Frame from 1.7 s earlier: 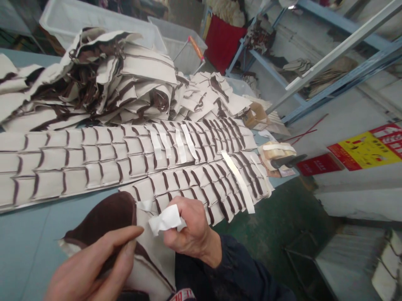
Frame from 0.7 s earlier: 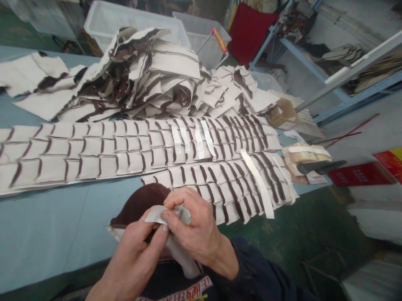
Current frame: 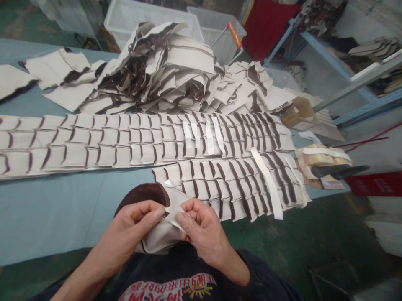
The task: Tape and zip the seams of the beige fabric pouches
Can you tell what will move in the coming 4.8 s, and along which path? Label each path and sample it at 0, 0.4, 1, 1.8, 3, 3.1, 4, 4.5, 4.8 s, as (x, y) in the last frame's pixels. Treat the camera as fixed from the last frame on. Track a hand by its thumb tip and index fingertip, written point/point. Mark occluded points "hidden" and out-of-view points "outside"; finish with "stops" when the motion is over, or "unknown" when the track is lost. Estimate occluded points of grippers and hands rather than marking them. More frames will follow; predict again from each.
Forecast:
beige fabric pouch with brown lining: (157, 217) (159, 220) (165, 217) (170, 219) (164, 212) (165, 212) (169, 228) (176, 279) (182, 294)
white tape strip: (175, 213) (176, 220) (179, 220) (188, 219) (180, 219) (181, 221) (181, 239) (171, 286) outside
left hand: (167, 209)/(161, 228) (180, 212)/(163, 231) (185, 214)/(165, 230) (179, 206)/(161, 228) (173, 216)/(172, 219) (173, 216)/(171, 220) (166, 219)/(172, 219) (154, 259)/(160, 270) (145, 268)/(158, 279)
right hand: (169, 210)/(178, 220) (171, 215)/(183, 221) (169, 216)/(184, 222) (169, 217)/(184, 219) (166, 211)/(183, 216) (165, 212)/(183, 216) (189, 197)/(187, 198) (158, 260)/(175, 247) (157, 275)/(177, 265)

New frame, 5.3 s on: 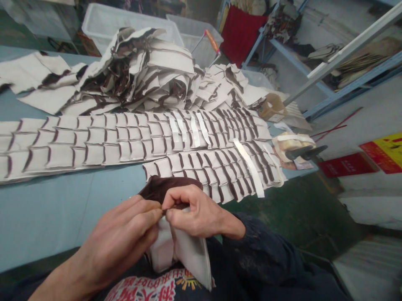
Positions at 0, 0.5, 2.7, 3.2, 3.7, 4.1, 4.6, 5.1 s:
beige fabric pouch with brown lining: (178, 234) (175, 227) (184, 269) (164, 265) (165, 260) (165, 258) (164, 248) (161, 229)
left hand: (149, 219)/(163, 222) (156, 220)/(156, 233) unknown
right hand: (163, 222)/(169, 220) (181, 222)/(174, 226) (192, 281)/(209, 272) (193, 196)/(197, 204) (191, 196)/(192, 202) (188, 192)/(189, 198) (188, 189)/(190, 196) (186, 189)/(186, 193)

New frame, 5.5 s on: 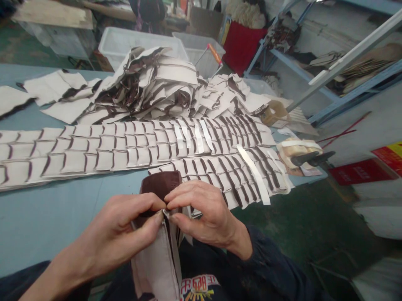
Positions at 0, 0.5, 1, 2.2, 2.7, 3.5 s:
beige fabric pouch with brown lining: (158, 242) (151, 253) (143, 259) (151, 243) (162, 233) (166, 242)
left hand: (158, 209)/(160, 227) (153, 215)/(157, 229) (154, 217)/(146, 235) (153, 211)/(151, 228) (156, 208)/(155, 224) (154, 202)/(155, 216)
right hand: (168, 216)/(164, 214) (164, 213)/(167, 220) (155, 223)/(163, 228) (160, 202)/(163, 215) (169, 200)/(167, 211) (164, 217)/(170, 213)

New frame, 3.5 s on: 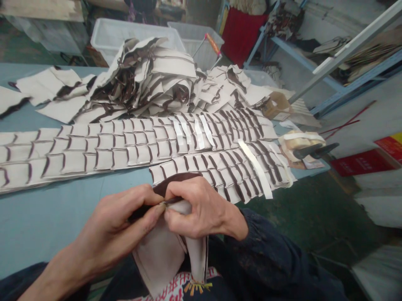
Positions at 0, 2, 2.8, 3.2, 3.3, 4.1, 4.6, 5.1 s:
beige fabric pouch with brown lining: (170, 242) (173, 230) (158, 241) (163, 239) (164, 238) (152, 240) (154, 237) (165, 237)
right hand: (166, 217)/(172, 213) (176, 224)/(179, 224) (160, 210)/(175, 222) (149, 220)/(183, 217) (147, 224)/(184, 218) (176, 188)/(181, 197) (132, 242)/(166, 208) (151, 217)/(173, 211)

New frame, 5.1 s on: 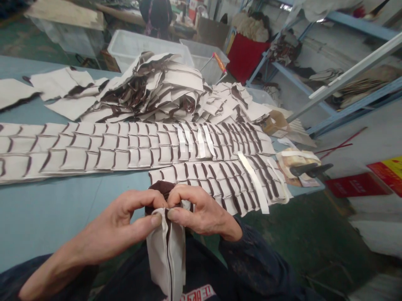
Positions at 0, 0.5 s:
left hand: (161, 213)/(154, 229) (171, 207)/(159, 228)
right hand: (155, 221)/(174, 216) (166, 209)/(175, 215)

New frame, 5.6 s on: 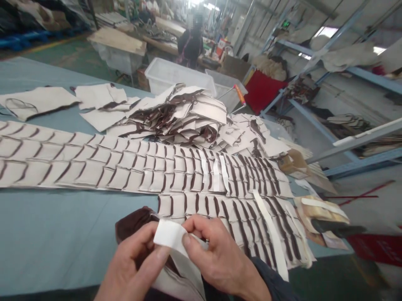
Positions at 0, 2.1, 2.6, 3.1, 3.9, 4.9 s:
beige fabric pouch with brown lining: (165, 261) outside outside (151, 292) (139, 273) (139, 279)
white tape strip: (175, 241) (162, 267) (156, 261) (166, 249) (176, 251) (155, 266)
right hand: (180, 240)/(182, 250) (165, 272)/(158, 279) (156, 264)/(160, 244) (172, 234)/(173, 242) (173, 250)/(174, 260) (160, 253)/(156, 271)

